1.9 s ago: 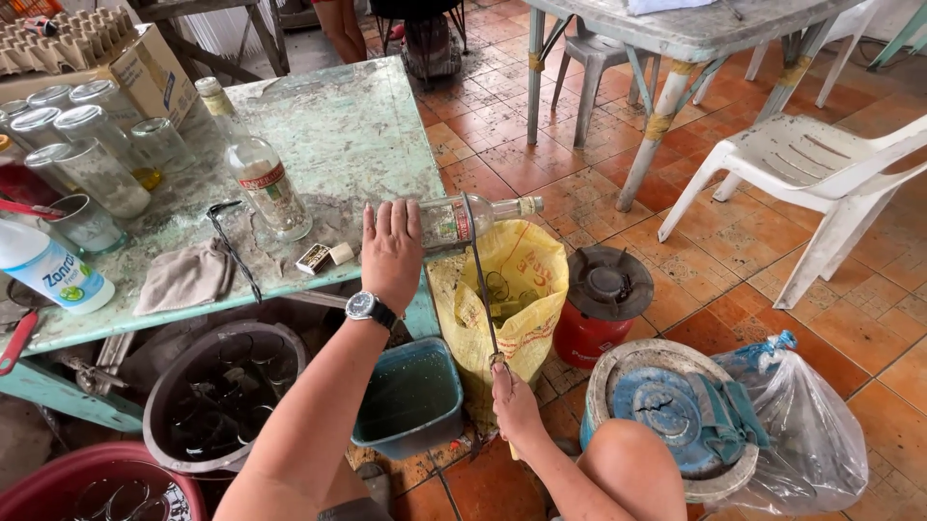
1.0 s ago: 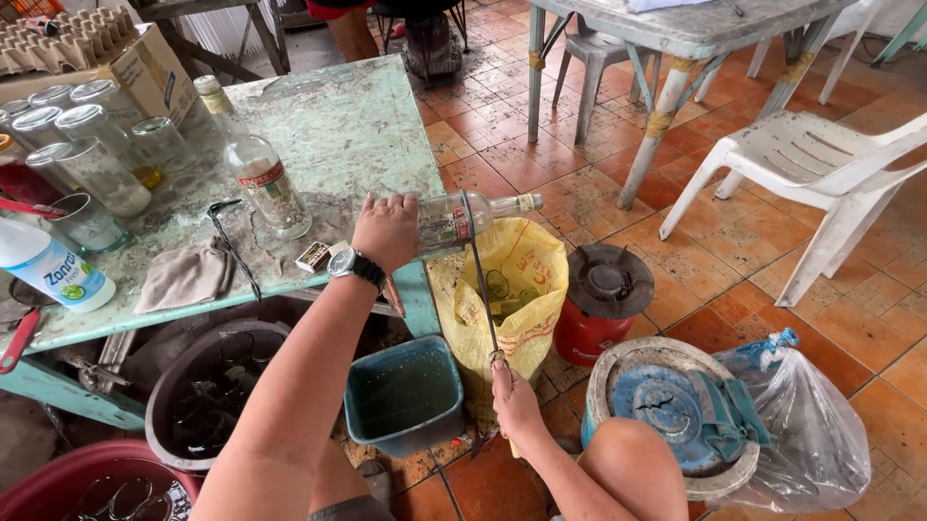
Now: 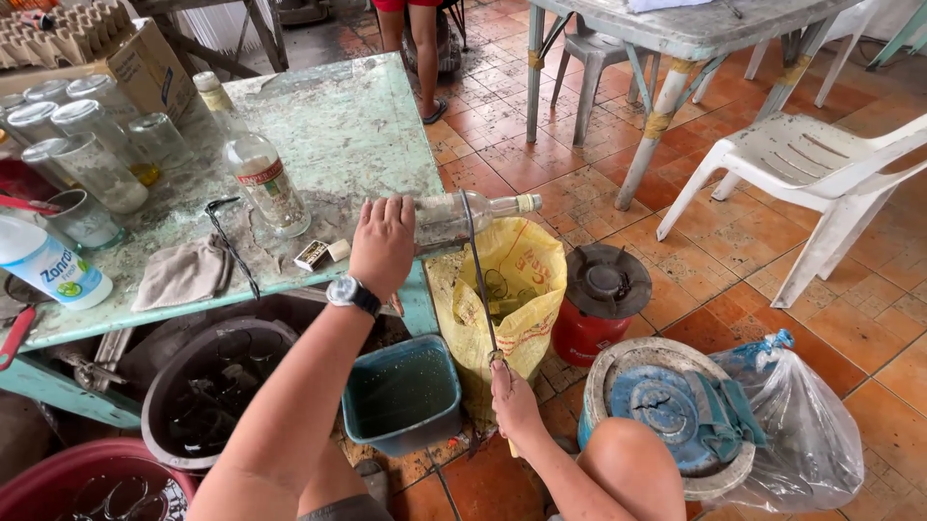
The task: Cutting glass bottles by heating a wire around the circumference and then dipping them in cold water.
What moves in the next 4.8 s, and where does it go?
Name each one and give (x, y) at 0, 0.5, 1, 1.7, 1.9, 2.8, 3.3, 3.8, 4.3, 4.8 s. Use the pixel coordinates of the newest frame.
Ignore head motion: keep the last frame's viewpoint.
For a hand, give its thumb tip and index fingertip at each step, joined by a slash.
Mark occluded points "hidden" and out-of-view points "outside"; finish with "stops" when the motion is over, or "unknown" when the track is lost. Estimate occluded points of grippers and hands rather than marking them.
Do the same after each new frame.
clear glass bottle: (436, 220) (437, 222) (439, 226) (436, 223) (435, 222) (435, 222) (445, 223) (452, 222) (402, 350) (419, 386)
metal loop rod with wooden handle: (490, 324) (489, 326) (491, 328) (490, 327) (491, 324) (490, 325) (518, 323) (545, 318) (564, 292) (555, 292)
left hand: (409, 239)/(410, 201) (407, 245)/(408, 201) (402, 249)/(410, 204) (401, 239)/(408, 204) (409, 241)/(408, 203) (396, 234)/(404, 209) (410, 252)/(399, 206) (434, 245)/(424, 195) (384, 367)/(381, 318) (411, 390)/(409, 358)
right hand: (499, 362)/(501, 395) (498, 360)/(501, 394) (499, 360)/(501, 395) (498, 361)/(502, 395) (498, 361)/(501, 396) (498, 361)/(501, 396) (519, 355)/(509, 391) (543, 350)/(523, 381) (560, 346)/(539, 377) (555, 346)/(532, 376)

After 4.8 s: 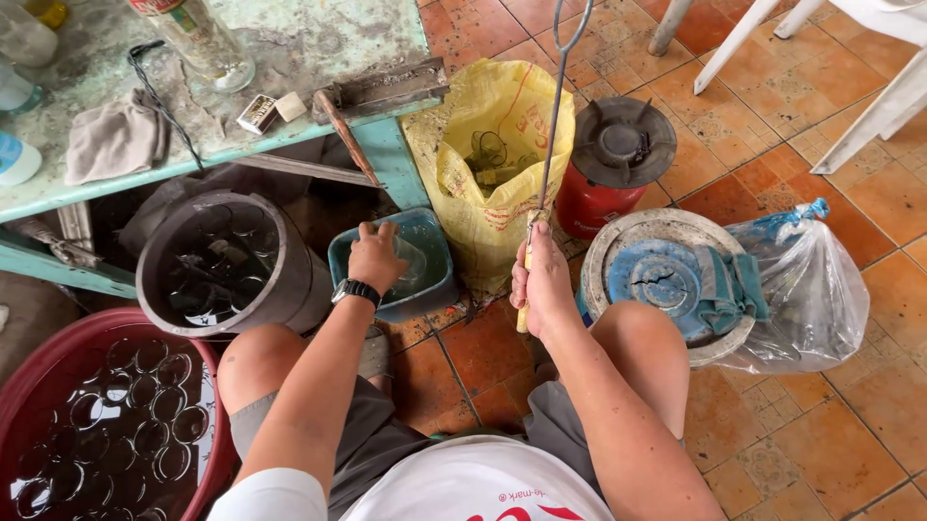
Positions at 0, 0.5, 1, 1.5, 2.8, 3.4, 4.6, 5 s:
clear glass bottle: (404, 262) (351, 242) (320, 227) (302, 234) (289, 241) (288, 242) (272, 245) (144, 345)
metal loop rod with wooden handle: (549, 156) (545, 156) (642, 95) (659, 214) (623, 220) (622, 218) hidden hidden
left hand: (396, 266)/(392, 233) (341, 254)/(314, 217) (291, 235)/(275, 222) (272, 245)/(255, 231) (259, 253)/(240, 241) (257, 254)/(238, 243) (244, 264)/(230, 249) (108, 383)/(90, 362)
right hand: (544, 223)/(517, 255) (542, 226)/(517, 257) (620, 213)/(615, 220) (676, 284)/(683, 282) (635, 275)/(657, 265) (633, 276)/(653, 267) (555, 250)/(555, 229) (477, 339)/(481, 320)

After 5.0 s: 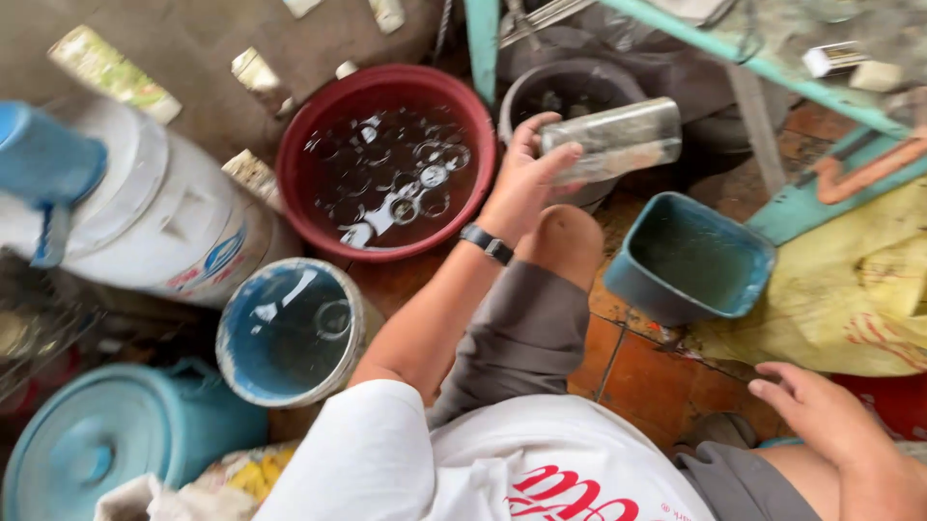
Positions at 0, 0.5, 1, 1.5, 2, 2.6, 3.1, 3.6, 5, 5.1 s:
clear glass bottle: (608, 142) (268, 256) (273, 328) hidden hidden hidden hidden hidden hidden hidden
black twisted wire hook: outside outside outside outside outside outside outside outside (563, 64) (441, 103)
left hand: (574, 146)/(556, 117) (256, 264)/(225, 258) (265, 323)/(233, 327) (191, 293)/(155, 296) (183, 252)/(158, 242) (190, 275)/(219, 296) (260, 263)/(262, 267) (472, 137)/(473, 147) (532, 99)/(528, 114) (423, 152)/(418, 170)
right hand: (750, 384)/(756, 373) (683, 351)/(686, 339) (682, 354)/(687, 343) (696, 359)/(699, 343) (736, 344)/(742, 334) (729, 344)/(737, 333) (728, 357)/(730, 348) (745, 368)/(745, 361) stops

